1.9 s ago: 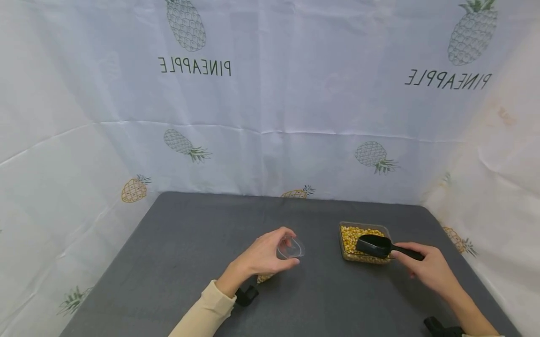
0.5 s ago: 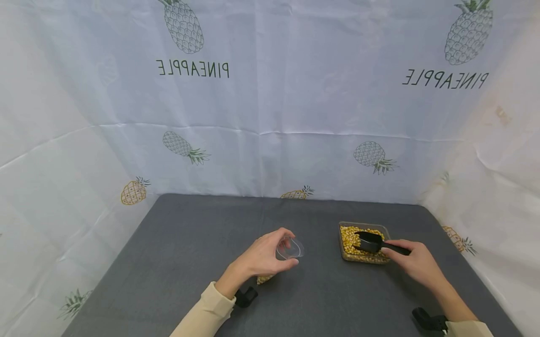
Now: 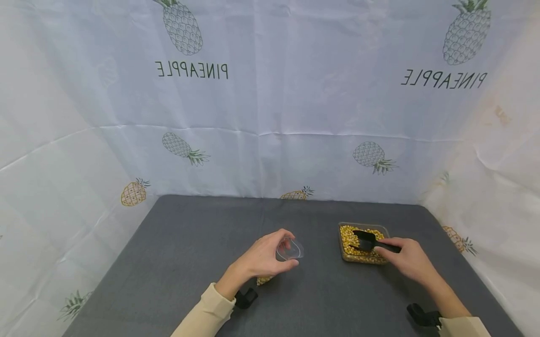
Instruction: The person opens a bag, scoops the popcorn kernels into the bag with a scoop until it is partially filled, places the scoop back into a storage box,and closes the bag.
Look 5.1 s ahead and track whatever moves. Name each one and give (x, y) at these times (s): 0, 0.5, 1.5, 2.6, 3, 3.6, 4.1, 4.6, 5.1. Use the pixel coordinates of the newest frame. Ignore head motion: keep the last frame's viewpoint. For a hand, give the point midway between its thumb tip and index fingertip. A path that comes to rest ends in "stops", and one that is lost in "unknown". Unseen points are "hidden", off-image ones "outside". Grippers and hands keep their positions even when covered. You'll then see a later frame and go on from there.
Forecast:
black plastic scoop: (371, 242) (372, 241) (376, 239) (359, 235) (347, 232) (331, 232) (321, 239) (316, 245) (310, 246)
right hand: (380, 249) (381, 247) (387, 246) (371, 241) (360, 238) (343, 235) (332, 243) (326, 248) (317, 250)

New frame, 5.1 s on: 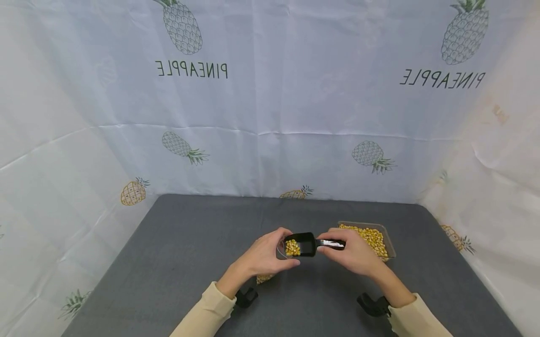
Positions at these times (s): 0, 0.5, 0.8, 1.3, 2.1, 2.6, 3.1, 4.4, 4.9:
black plastic scoop: (310, 244) (306, 244) (305, 244) (305, 245) (318, 243) (334, 245) (350, 244) (384, 245) (388, 245)
right hand: (317, 249) (313, 248) (312, 249) (311, 249) (329, 247) (345, 247) (362, 247) (398, 250) (401, 249)

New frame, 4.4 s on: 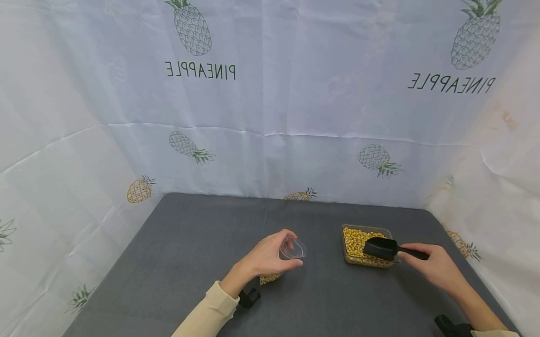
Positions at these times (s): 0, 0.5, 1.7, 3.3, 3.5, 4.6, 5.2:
black plastic scoop: (389, 249) (392, 249) (376, 245) (380, 243) (380, 242) (351, 240) (333, 244)
right hand: (403, 254) (406, 253) (383, 250) (393, 247) (392, 247) (364, 246) (344, 249)

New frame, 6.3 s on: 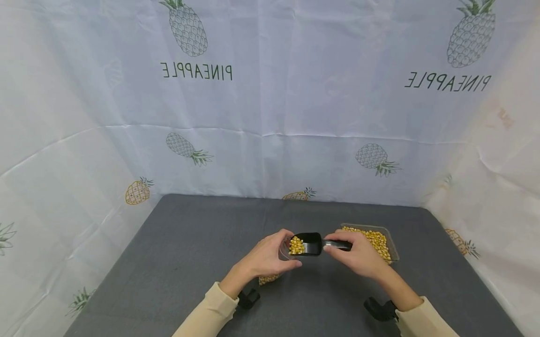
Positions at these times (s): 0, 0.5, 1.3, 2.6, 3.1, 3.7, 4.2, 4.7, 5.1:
black plastic scoop: (315, 244) (310, 242) (310, 243) (353, 245) (375, 245) (390, 247) stops
right hand: (324, 248) (318, 246) (318, 248) (365, 247) (388, 249) (403, 250) (406, 251) (406, 250) (402, 252)

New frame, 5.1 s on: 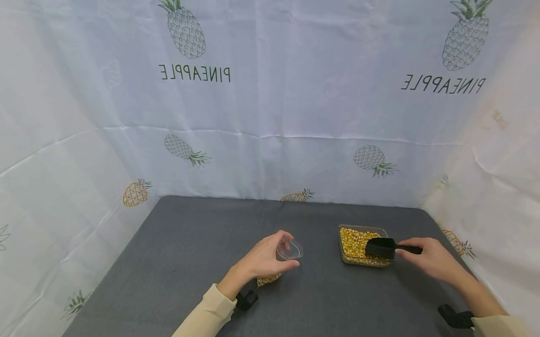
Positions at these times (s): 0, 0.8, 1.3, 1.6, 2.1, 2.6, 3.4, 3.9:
black plastic scoop: (388, 248) (378, 246) (376, 245) (375, 246) (373, 246) (372, 246) (370, 246) (375, 246)
right hand: (399, 252) (386, 251) (383, 251) (383, 251) (380, 252) (378, 253) (377, 252) (383, 251)

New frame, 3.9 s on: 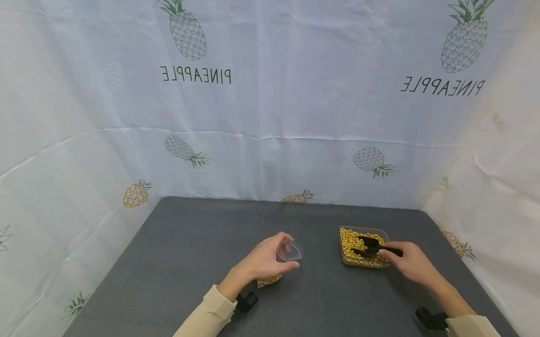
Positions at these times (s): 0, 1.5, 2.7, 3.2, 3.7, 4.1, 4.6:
black plastic scoop: (375, 247) (376, 246) (343, 244) (332, 245) (324, 247) (318, 248) (314, 248)
right hand: (383, 252) (388, 254) (355, 247) (344, 248) (337, 251) (329, 252) (324, 252)

